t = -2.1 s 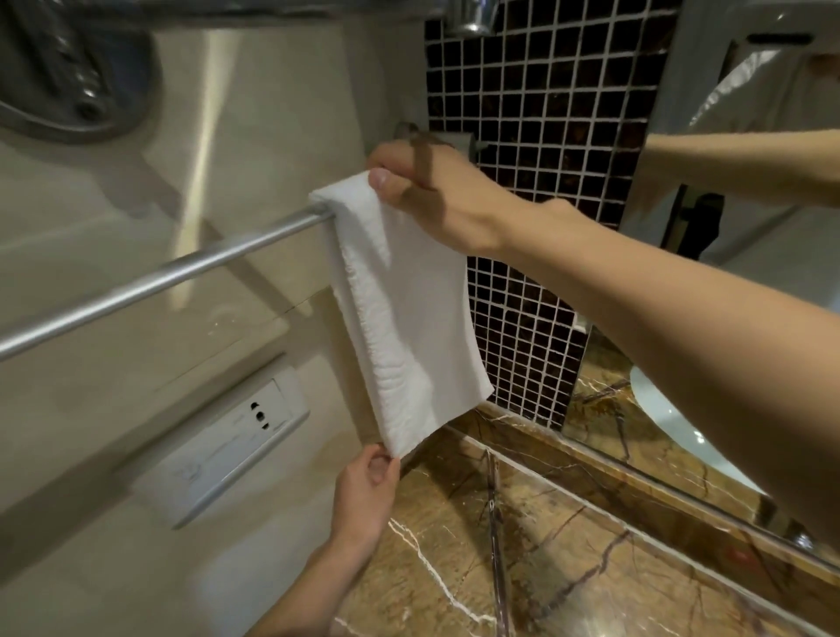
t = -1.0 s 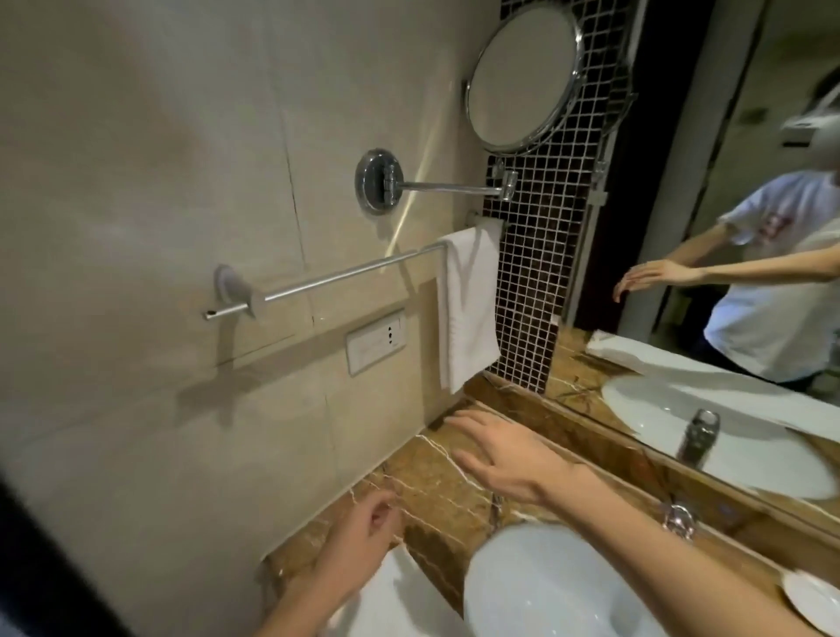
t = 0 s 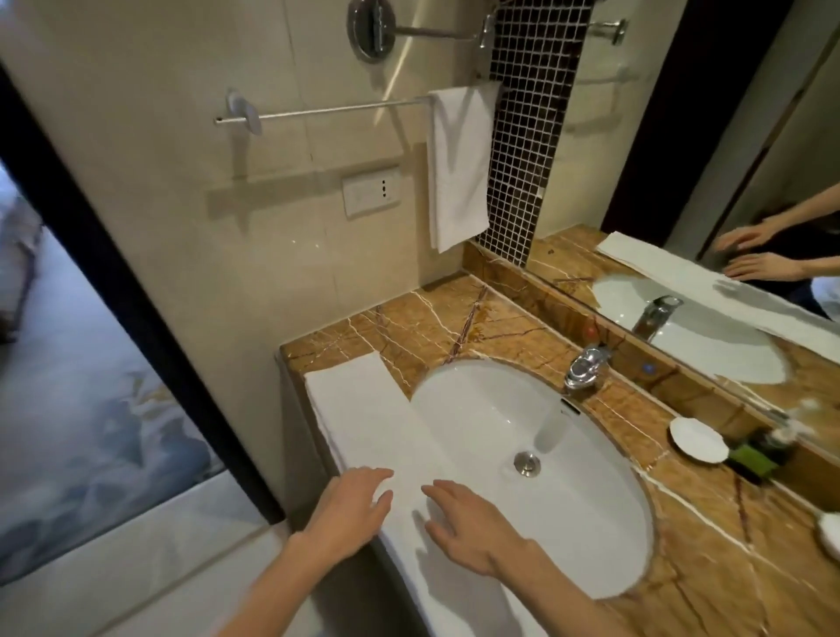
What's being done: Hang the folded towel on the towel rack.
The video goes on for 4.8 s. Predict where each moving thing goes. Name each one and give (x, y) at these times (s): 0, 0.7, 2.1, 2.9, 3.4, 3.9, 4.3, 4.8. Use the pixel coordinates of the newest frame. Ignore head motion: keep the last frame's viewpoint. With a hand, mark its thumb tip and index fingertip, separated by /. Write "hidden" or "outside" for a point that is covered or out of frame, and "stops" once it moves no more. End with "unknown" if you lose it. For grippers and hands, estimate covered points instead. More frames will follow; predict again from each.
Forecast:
white folded hand towel: (417, 506) (417, 506) (429, 462) (368, 256) (357, 127) (333, 54) (341, 134) (350, 185)
left hand: (392, 488)/(393, 464) (401, 540)/(399, 513) (385, 455)/(377, 416) (270, 140)/(252, 77) outside outside (256, 12)/outside (266, 69)/(266, 42)
right hand: (426, 514)/(423, 478) (446, 563)/(443, 540) (451, 425)/(453, 436) (373, 93)/(377, 124) outside outside outside (345, 49)/(347, 53)

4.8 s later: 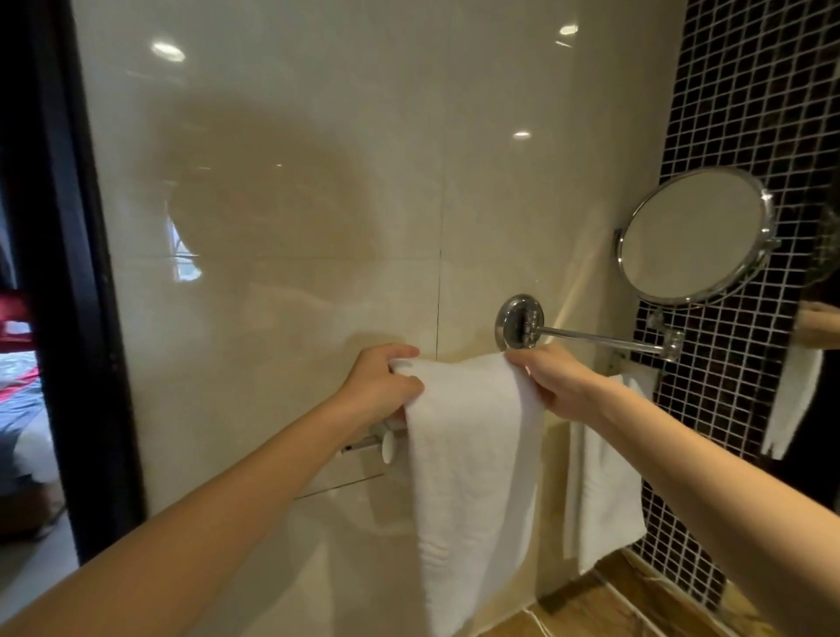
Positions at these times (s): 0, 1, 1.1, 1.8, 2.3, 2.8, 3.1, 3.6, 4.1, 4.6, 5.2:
white folded hand towel: (472, 479) (470, 508) (467, 515) (459, 525) (461, 520) (455, 506) (462, 505) (458, 496) stops
left hand: (417, 389)/(418, 354) (424, 415)/(431, 419) (421, 418)/(413, 432) (442, 435)/(434, 433) (446, 572)/(447, 570) (419, 607)/(413, 628) (434, 606)/(432, 605) outside/(426, 631) outside outside outside
right hand: (504, 360)/(505, 362) (504, 400)/(496, 392) (501, 400)/(492, 400) (457, 419)/(461, 424) (447, 421)/(440, 412) (448, 414)/(439, 409) (452, 405)/(438, 407) (455, 408)/(444, 404) (445, 410)/(444, 410) stops

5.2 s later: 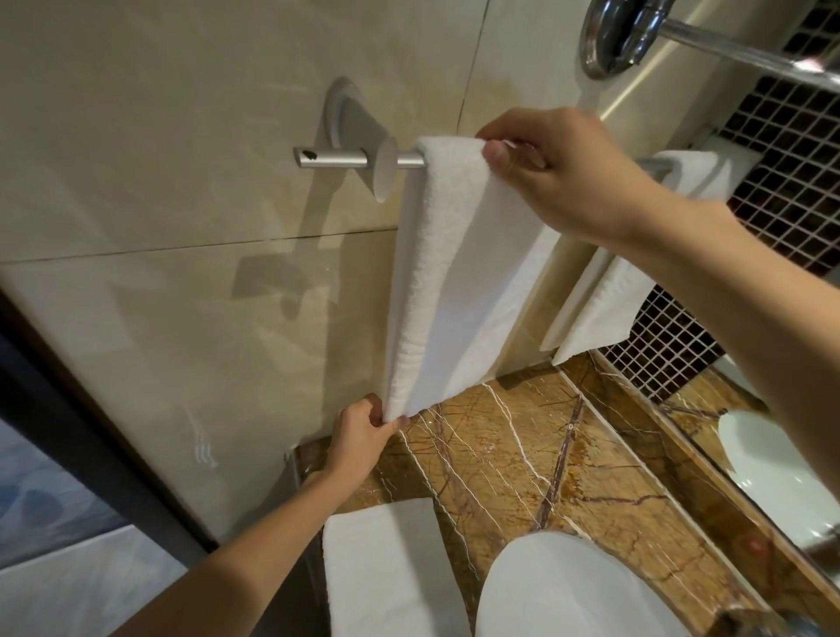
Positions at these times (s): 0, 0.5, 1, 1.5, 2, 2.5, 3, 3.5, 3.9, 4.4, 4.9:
white folded hand towel: (466, 276) (469, 276) (469, 276) (469, 275) (466, 277) (454, 273) (457, 261) (454, 257) (456, 261) (460, 266) (457, 268)
left hand: (410, 418)/(389, 419) (410, 422)/(397, 413) (414, 417)/(391, 405) (412, 422)/(398, 406) (397, 421)/(397, 415) (399, 417)/(396, 416) (398, 420)/(395, 410) (400, 422)/(400, 410) (402, 424)/(389, 419) (406, 430)/(402, 434) (408, 431)/(403, 415)
right hand: (484, 135)/(474, 136) (484, 128)/(473, 145) (486, 125)/(485, 151) (485, 122)/(485, 148) (486, 123)/(480, 148) (547, 174)/(542, 144) (480, 378)/(480, 338) (479, 380)/(478, 379) (494, 394)/(483, 394) (511, 408)/(497, 414) (503, 415)/(494, 399)

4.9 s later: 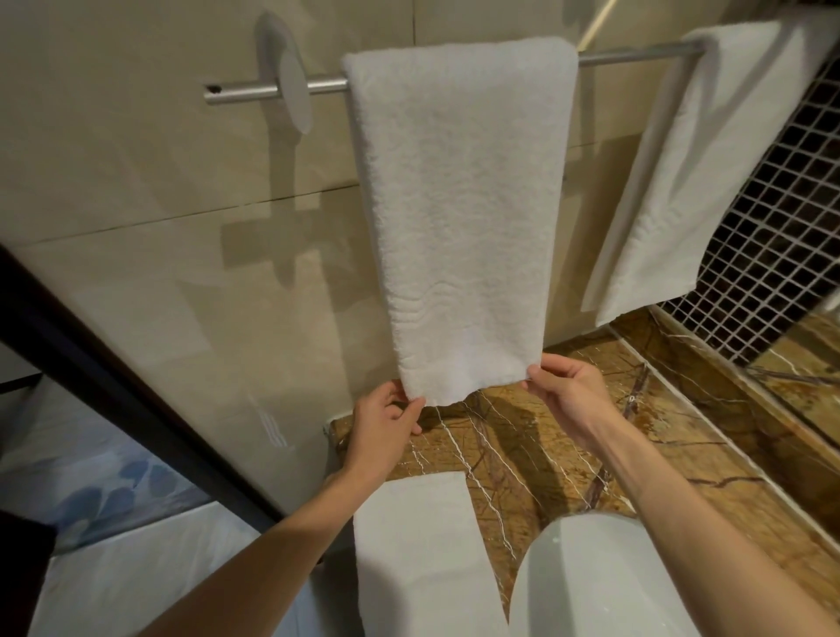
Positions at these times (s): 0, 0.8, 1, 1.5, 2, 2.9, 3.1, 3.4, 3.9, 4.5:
white folded hand towel: (463, 223) (463, 232) (452, 248) (455, 245) (464, 240) (533, 227) (546, 223) (560, 221) (567, 214) (563, 222)
left hand: (421, 398)/(417, 382) (417, 403)/(418, 407) (414, 402)/(416, 407) (411, 401)/(413, 402) (417, 393)/(418, 400) (468, 375)/(472, 376) (479, 372)/(484, 372) (494, 367)/(497, 367) (507, 362)/(506, 364) (494, 366)/(481, 342)
right hand: (528, 380)/(521, 364) (521, 193)/(535, 119) (445, 68)/outside (387, 52)/(402, 69) (399, 58)/(404, 69) (516, 61)/(513, 47) (541, 60)/(536, 47) (562, 59)/(556, 46) (581, 59)/(571, 46) (608, 102)/(598, 46)

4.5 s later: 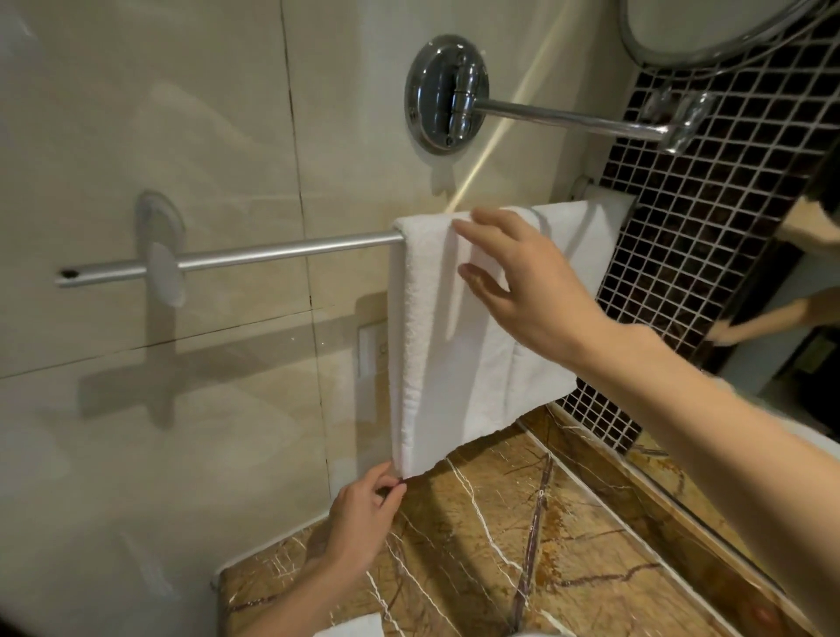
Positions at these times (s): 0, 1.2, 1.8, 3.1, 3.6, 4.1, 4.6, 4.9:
white folded hand towel: (454, 341) (464, 359) stops
white embossed hand towel: (354, 628) (354, 628) (354, 628) outside outside outside (386, 498) (374, 426)
left hand: (402, 486)/(390, 459) outside outside outside outside outside unknown
right hand: (468, 265)/(456, 222) outside outside outside unknown

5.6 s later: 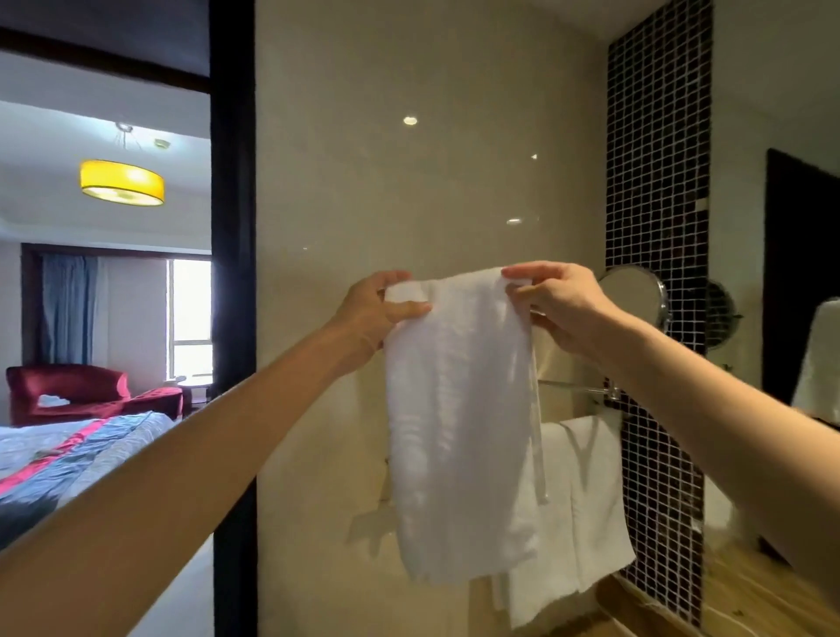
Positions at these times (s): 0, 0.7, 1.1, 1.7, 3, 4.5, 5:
white embossed hand towel: (462, 427) (471, 405) (445, 443) (469, 485) (459, 516) (468, 516) (461, 468)
left hand: (427, 309)/(413, 279) (450, 343)/(438, 295) (431, 389)/(418, 355) (438, 427)/(432, 408) (450, 446)/(437, 449) (455, 427)/(470, 430) (439, 380)/(454, 387)
right hand: (507, 294)/(500, 275) (497, 300)/(489, 290) (486, 366)/(473, 357) (498, 405)/(486, 404) (463, 440)/(458, 442) (477, 424)/(471, 429) (495, 399)/(483, 407)

